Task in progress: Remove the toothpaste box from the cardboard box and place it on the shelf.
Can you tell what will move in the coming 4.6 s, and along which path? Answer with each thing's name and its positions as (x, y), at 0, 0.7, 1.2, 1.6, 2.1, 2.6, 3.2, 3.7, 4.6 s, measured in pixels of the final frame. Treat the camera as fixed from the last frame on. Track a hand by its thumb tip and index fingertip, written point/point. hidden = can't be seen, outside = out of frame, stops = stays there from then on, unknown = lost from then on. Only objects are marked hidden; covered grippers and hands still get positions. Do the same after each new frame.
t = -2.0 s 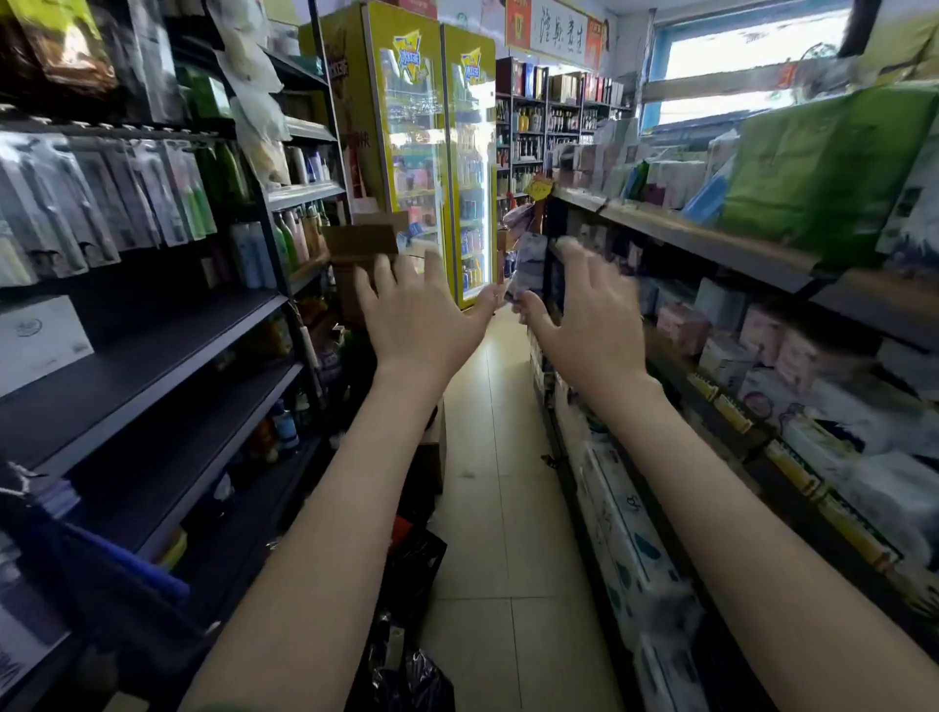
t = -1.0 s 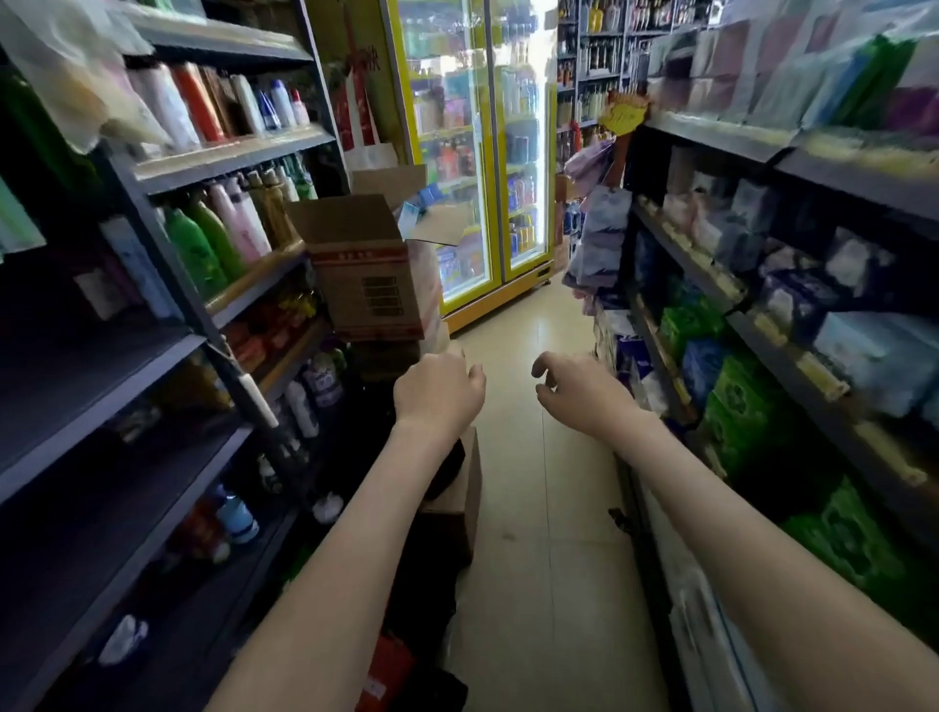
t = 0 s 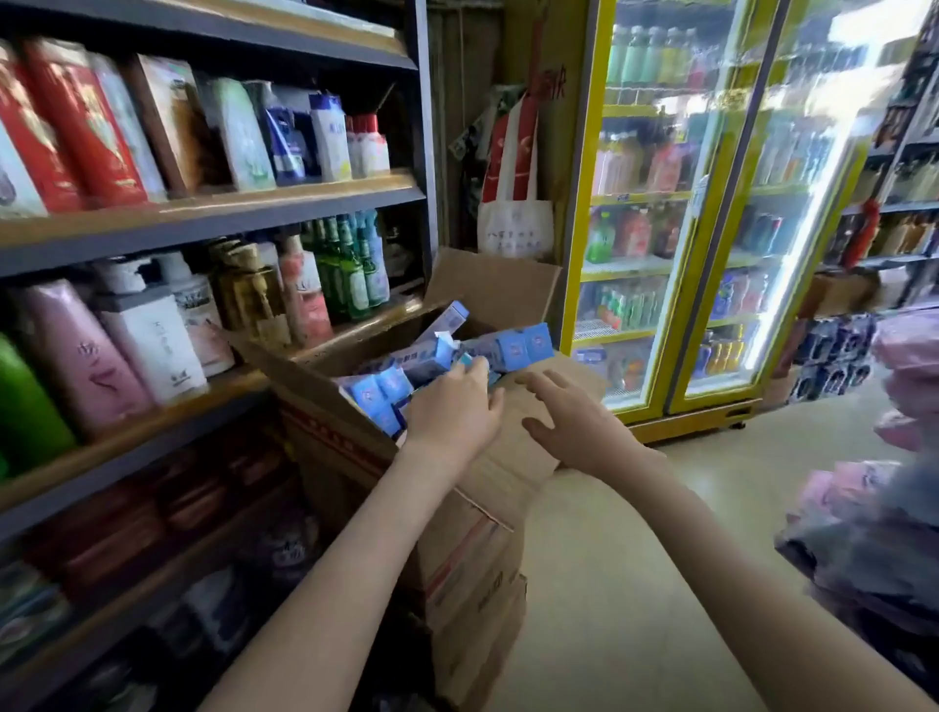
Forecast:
white and blue toothpaste box: (491, 351) (496, 318) (484, 266) (481, 286) (479, 280) (153, 544) hidden hidden hidden
left hand: (497, 384)/(479, 365) (466, 360)/(435, 342) (432, 297)/(437, 334) (422, 304)/(421, 300) (413, 281)/(412, 292) outside unknown
right hand: (522, 416)/(512, 373) (496, 348)/(475, 311) (508, 221)/(497, 224) (506, 259)/(481, 281) (492, 251)/(461, 276) (216, 413)/(216, 439) unknown

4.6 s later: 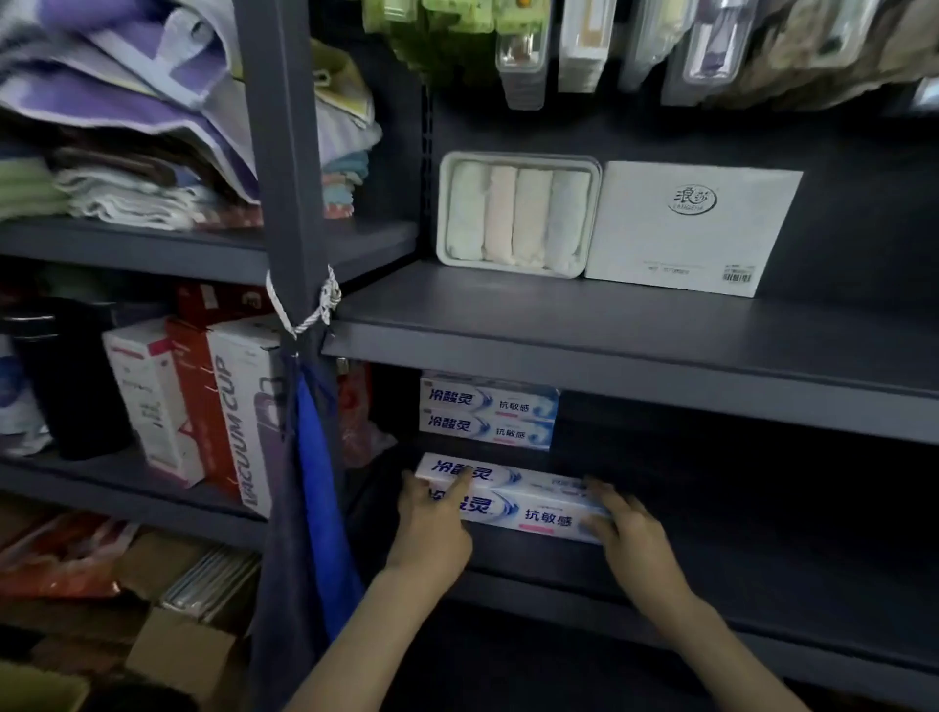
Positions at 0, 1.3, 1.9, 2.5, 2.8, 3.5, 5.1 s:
white and blue toothpaste box: (514, 498) (489, 445) stops
left hand: (442, 517)/(465, 458) outside unknown

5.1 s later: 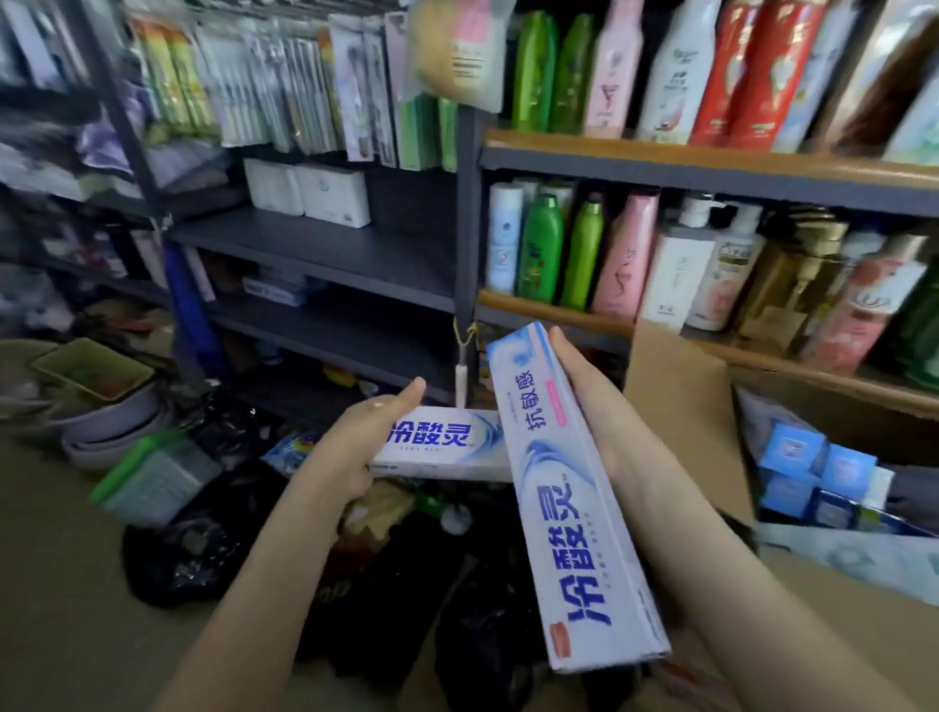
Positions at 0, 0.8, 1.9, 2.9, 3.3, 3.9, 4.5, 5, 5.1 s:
white and blue toothpaste box: (445, 443) (163, 432) (164, 311) (218, 308) (237, 303) (239, 291) (190, 254) hidden hidden
white and blue toothpaste box: (572, 496) (177, 374) (231, 291) (253, 288) (253, 288) (253, 288) (253, 288) hidden hidden
left hand: (425, 381)/(427, 413) (85, 407)/(119, 429) (143, 301)/(141, 310) (201, 299)/(200, 305) (224, 294)/(223, 293) (239, 312)/(249, 287) (248, 283)/(264, 280) (361, 313)/(386, 307) (392, 327)/(419, 316)
right hand: (455, 394)/(420, 425) (244, 321)/(230, 323) (248, 305)/(260, 307) (277, 298)/(292, 296) (268, 311)/(279, 303) (276, 310)/(295, 303) (251, 300)/(267, 290) (359, 332)/(378, 315) (394, 341)/(415, 323)

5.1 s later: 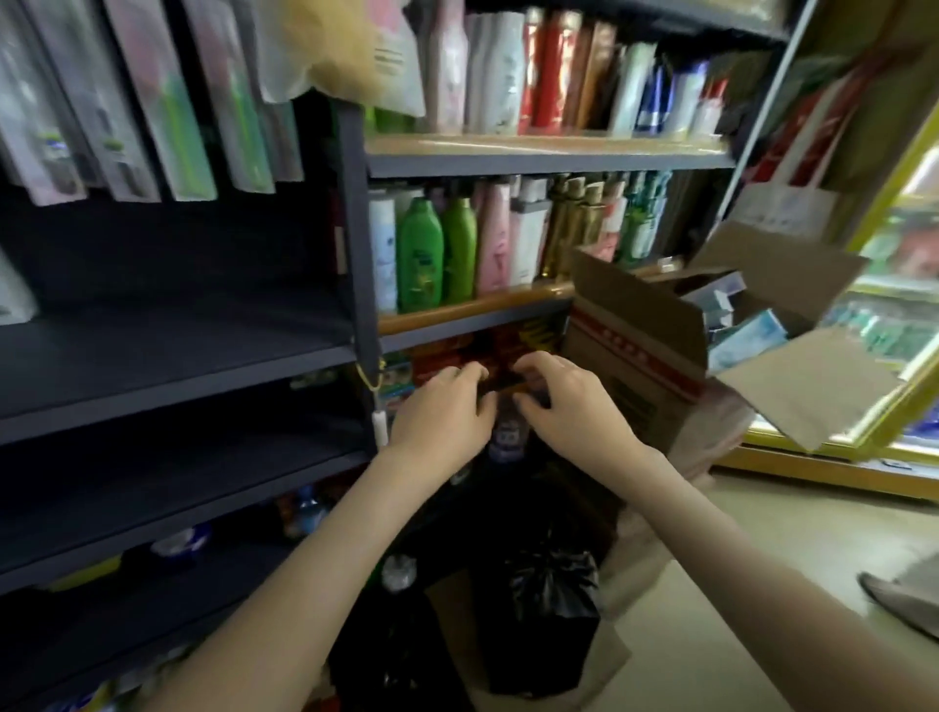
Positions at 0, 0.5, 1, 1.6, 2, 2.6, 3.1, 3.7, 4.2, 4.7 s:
white and blue toothpaste box: hidden hidden (729, 298) (756, 263) (743, 280) (674, 313) (660, 317) (658, 387) (567, 555) outside
white and blue toothpaste box: hidden hidden (687, 319) (687, 319) (687, 319) (681, 310) (763, 255) (720, 266) (568, 492) outside
left hand: (498, 384)/(490, 360) (683, 297)/(675, 276) (731, 268)/(711, 250) (647, 314)/(634, 327) (681, 283)/(661, 304) (628, 310)/(623, 324) (622, 323)/(615, 336) (635, 402)/(623, 421) (525, 663)/(512, 636) outside
right hand: (518, 394)/(513, 366) (680, 322)/(663, 309) (701, 270)/(701, 266) (742, 252)/(738, 256) (749, 253)/(741, 260) (671, 308)/(673, 301) (783, 232)/(776, 223) (722, 244)/(706, 239) (565, 395)/(532, 379) (276, 588)/(240, 613)

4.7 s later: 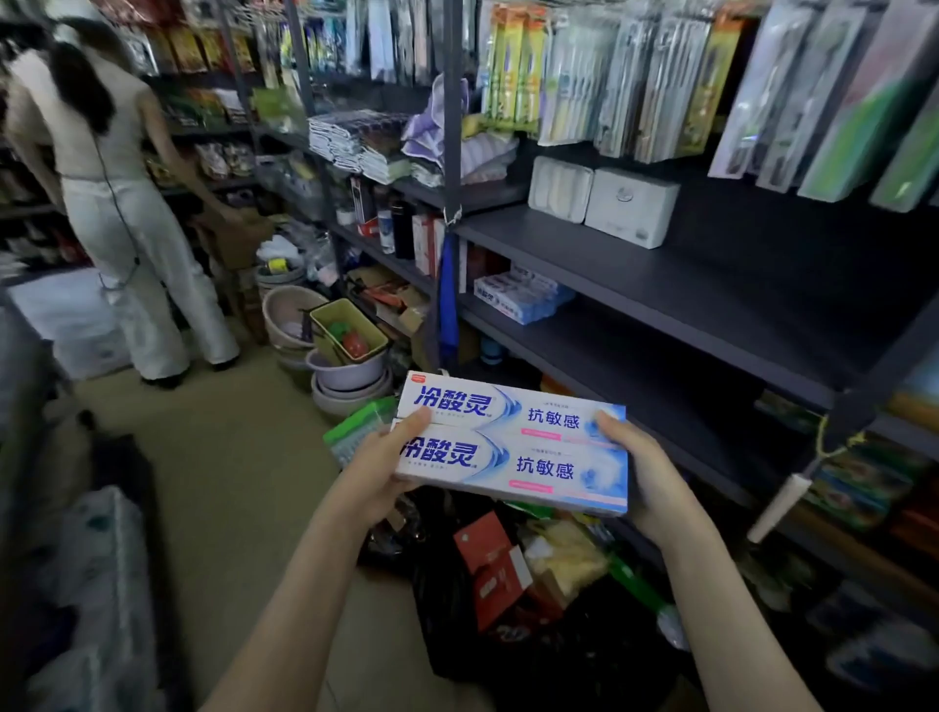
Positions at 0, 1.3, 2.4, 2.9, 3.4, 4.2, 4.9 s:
white and blue toothpaste box: (511, 470) (435, 303) (488, 289) (527, 283) (513, 274) (483, 239) hidden
white and blue toothpaste box: (512, 413) (497, 310) (498, 310) (498, 310) (498, 310) (498, 310) hidden
left hand: (434, 414)/(445, 425) (416, 290)/(417, 299) (474, 291)/(481, 281) (505, 310)/(520, 293) (507, 304)/(515, 287) (598, 376)/(630, 360) outside
right hand: (593, 419)/(573, 420) (505, 320)/(525, 317) (512, 305)/(543, 305) (554, 298)/(563, 290) (545, 291)/(566, 289) (588, 383)/(623, 374) outside

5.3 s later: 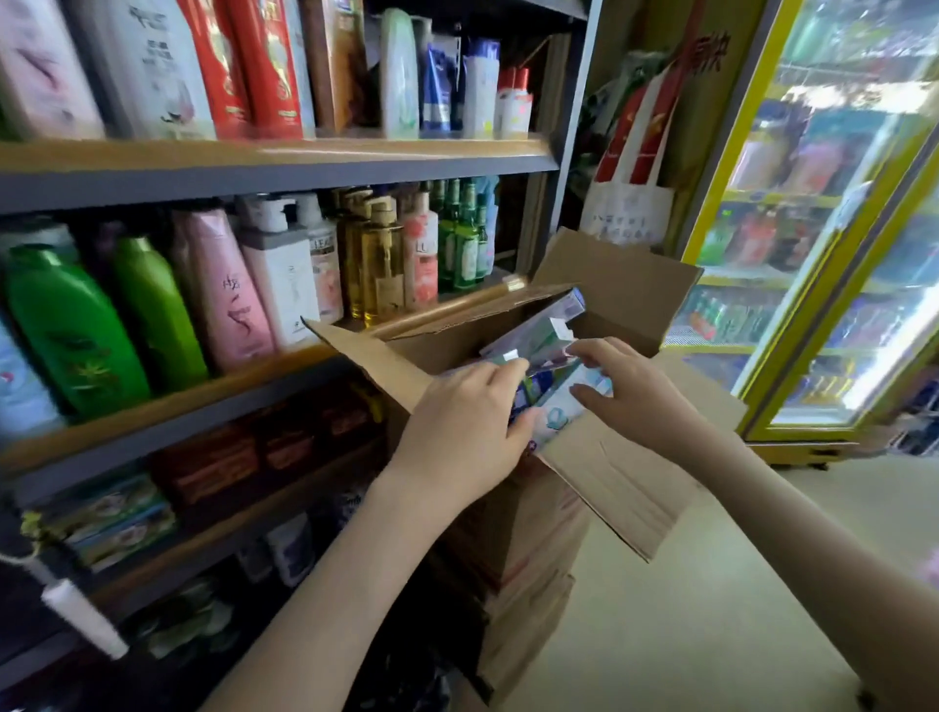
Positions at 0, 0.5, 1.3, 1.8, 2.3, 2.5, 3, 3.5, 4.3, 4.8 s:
white and blue toothpaste box: hidden (476, 388) (552, 329) (542, 307) (486, 343) (433, 391) (395, 429) (539, 293) (521, 298) (516, 271)
white and blue toothpaste box: (536, 329) (536, 329) (536, 329) (536, 329) (536, 329) (536, 329) (536, 329) (536, 329) (556, 297) (535, 287)
left hand: (542, 397)/(530, 342) (481, 407)/(427, 391) (445, 374)/(431, 370) (453, 316)/(470, 329) (376, 372)/(392, 380) (290, 453)/(314, 451) (262, 466)/(272, 467) (487, 307)/(474, 317) (476, 315)/(476, 328) (473, 307)/(472, 307)
right hand: (576, 391)/(567, 357) (496, 390)/(492, 368) (558, 280)/(553, 293) (571, 272)/(560, 286) (532, 279)/(513, 304) (494, 297)/(475, 325) (461, 325)/(449, 360) (582, 278)/(568, 277) (589, 270)/(594, 255) (615, 229)/(598, 244)

